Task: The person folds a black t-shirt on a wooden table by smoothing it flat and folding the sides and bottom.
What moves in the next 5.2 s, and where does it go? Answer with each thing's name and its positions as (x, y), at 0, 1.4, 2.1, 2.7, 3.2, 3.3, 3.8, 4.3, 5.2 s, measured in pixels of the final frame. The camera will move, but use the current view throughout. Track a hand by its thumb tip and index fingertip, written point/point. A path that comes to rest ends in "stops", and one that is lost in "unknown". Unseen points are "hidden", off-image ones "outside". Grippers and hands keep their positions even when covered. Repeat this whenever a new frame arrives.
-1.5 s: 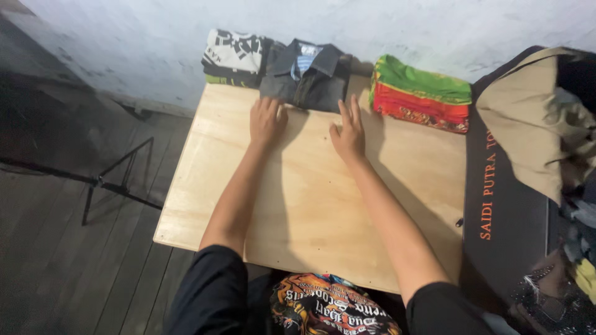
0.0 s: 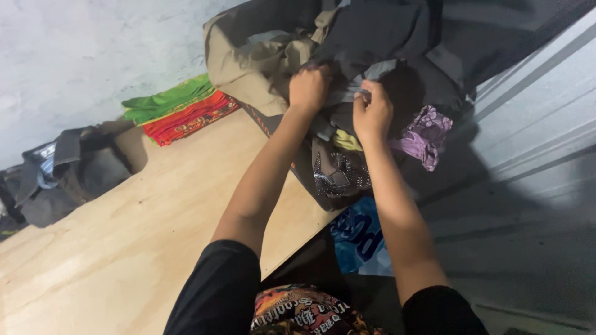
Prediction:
black t-shirt with round white logo: (377, 45) (173, 186) (148, 226) (161, 225) (162, 219) (164, 218) (168, 221) (165, 216) (186, 201)
left hand: (332, 76)/(327, 70) (21, 246)/(34, 245) (131, 263)/(119, 249) (127, 231)/(148, 236) (137, 232)/(144, 239) (140, 231)/(146, 239) (174, 253)/(153, 235) (160, 241)/(155, 236) (169, 256)/(168, 240)
right hand: (358, 95)/(364, 83) (188, 177)/(184, 175) (187, 233)/(182, 218) (157, 260)/(142, 232) (164, 257)/(156, 234) (168, 247)/(161, 235) (185, 199)/(183, 191) (174, 239)/(156, 227) (205, 228)/(220, 222)

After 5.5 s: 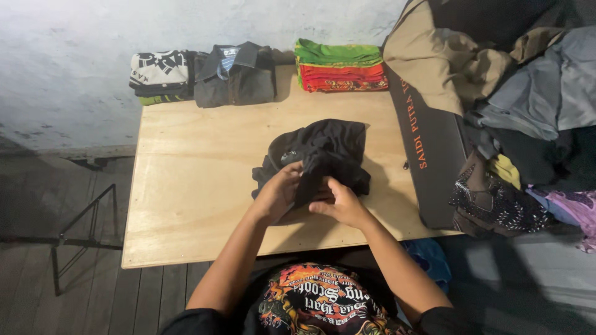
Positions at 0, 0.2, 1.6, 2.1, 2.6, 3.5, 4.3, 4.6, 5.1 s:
black t-shirt with round white logo: (317, 163) (319, 163) (334, 166) (311, 191) (315, 150) (314, 105) (288, 141) (289, 144) (320, 156)
left hand: (295, 177)/(306, 166) (292, 186)/(312, 158) (273, 139)/(265, 140) (278, 224)/(273, 213) (224, 162)/(226, 148) (207, 114)/(210, 107) (229, 198)/(223, 184) (225, 195)/(224, 183) (197, 162)/(188, 155)
right hand: (314, 206)/(313, 188) (314, 210)/(311, 189) (389, 153)/(380, 134) (361, 158)/(352, 148) (462, 135)/(472, 113) (451, 132)/(447, 107) (377, 192)/(388, 192) (361, 203)/(379, 204) (464, 153)/(453, 126)

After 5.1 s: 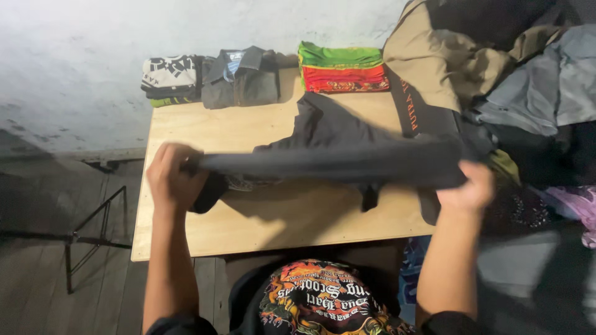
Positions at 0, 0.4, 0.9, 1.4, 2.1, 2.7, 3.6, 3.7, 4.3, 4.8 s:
black t-shirt with round white logo: (321, 156) (327, 77) (294, 140) (285, 148) (282, 154) (285, 159) (278, 162) (279, 162) (278, 165) (284, 166)
left hand: (203, 159)/(194, 152) (176, 77)/(182, 73) (194, 184)/(201, 178) (195, 209)/(198, 193) (235, 179)/(231, 160) (240, 187)/(220, 166) (216, 135)/(197, 121) (215, 137)/(198, 123) (232, 135)/(216, 116) unknown
right hand: (463, 157)/(453, 131) (436, 104)/(450, 100) (381, 183)/(383, 181) (380, 202)/(391, 189) (340, 176)/(351, 154) (342, 193)/(357, 171) (324, 152)/(337, 130) (325, 152)/(337, 130) (318, 146)/(331, 125) (316, 134)/(327, 113)

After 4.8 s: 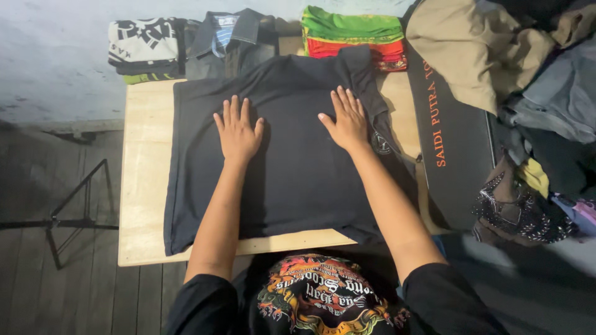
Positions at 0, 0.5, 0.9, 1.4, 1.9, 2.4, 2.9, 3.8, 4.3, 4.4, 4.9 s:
black t-shirt with round white logo: (284, 151) (282, 154) (284, 147) (286, 151) (293, 148) (295, 150) (295, 159) (281, 157) (284, 159) (283, 161) (277, 166)
right hand: (320, 115)/(334, 90) (319, 117)/(333, 92) (308, 140)/(318, 112) (364, 115)/(367, 108) (399, 96)/(403, 87) (373, 101)/(389, 88) (351, 121)/(366, 98) (296, 181)/(296, 163) (197, 233)/(185, 229) (197, 235)/(186, 234) (180, 250)/(179, 249)

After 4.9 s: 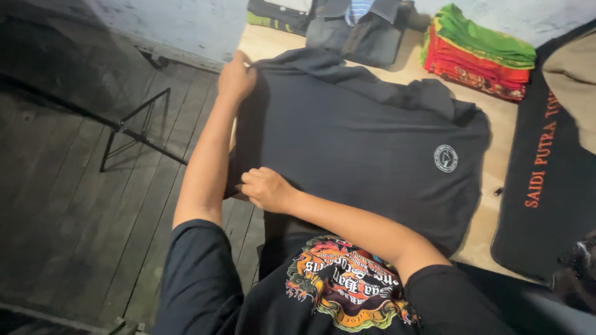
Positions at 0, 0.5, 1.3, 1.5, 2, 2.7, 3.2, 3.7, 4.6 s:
black t-shirt with round white logo: (354, 149) (347, 143) (353, 127) (353, 127) (354, 126) (355, 133) (354, 132) (353, 131) (348, 131)
left hand: (252, 68)/(246, 62) (302, 59)/(307, 45) (319, 81)/(307, 57) (318, 82)/(302, 58) (365, 112)/(362, 83) (368, 122)/(365, 96) (340, 127)/(336, 96) (337, 119)/(331, 93) (291, 97)/(274, 69)
right hand: (244, 192)/(244, 191) (419, 93)/(441, 83) (415, 123)/(429, 101) (441, 119)/(459, 102) (430, 136)/(450, 118) (428, 175)/(454, 155) (389, 147)/(409, 124) stops

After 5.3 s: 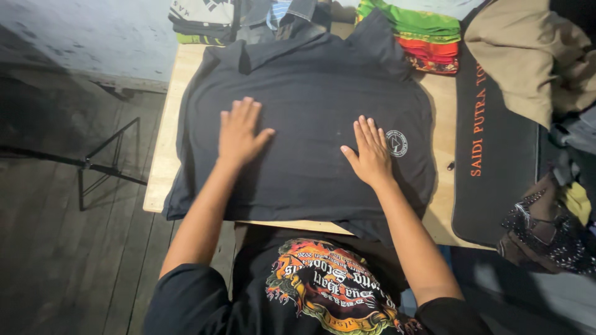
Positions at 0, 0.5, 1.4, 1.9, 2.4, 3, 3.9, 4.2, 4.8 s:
black t-shirt with round white logo: (303, 135) (307, 136) (307, 136) (304, 137) (304, 146) (309, 154) (312, 128) stops
left hand: (271, 133)/(255, 104) (314, 125)/(310, 102) (313, 116)/(315, 93) (263, 94)/(247, 73) (321, 96)/(320, 76) (324, 100)/(322, 78) (303, 126)/(294, 103) (304, 138)/(292, 114) (303, 144)/(293, 119)
right hand: (343, 148)/(358, 121) (323, 136)/(331, 111) (333, 121)/(344, 97) (380, 116)/(399, 96) (332, 105)/(341, 81) (331, 107)/(344, 81) (374, 131)/(387, 113) (369, 150)/(383, 131) (371, 155)/(385, 136)

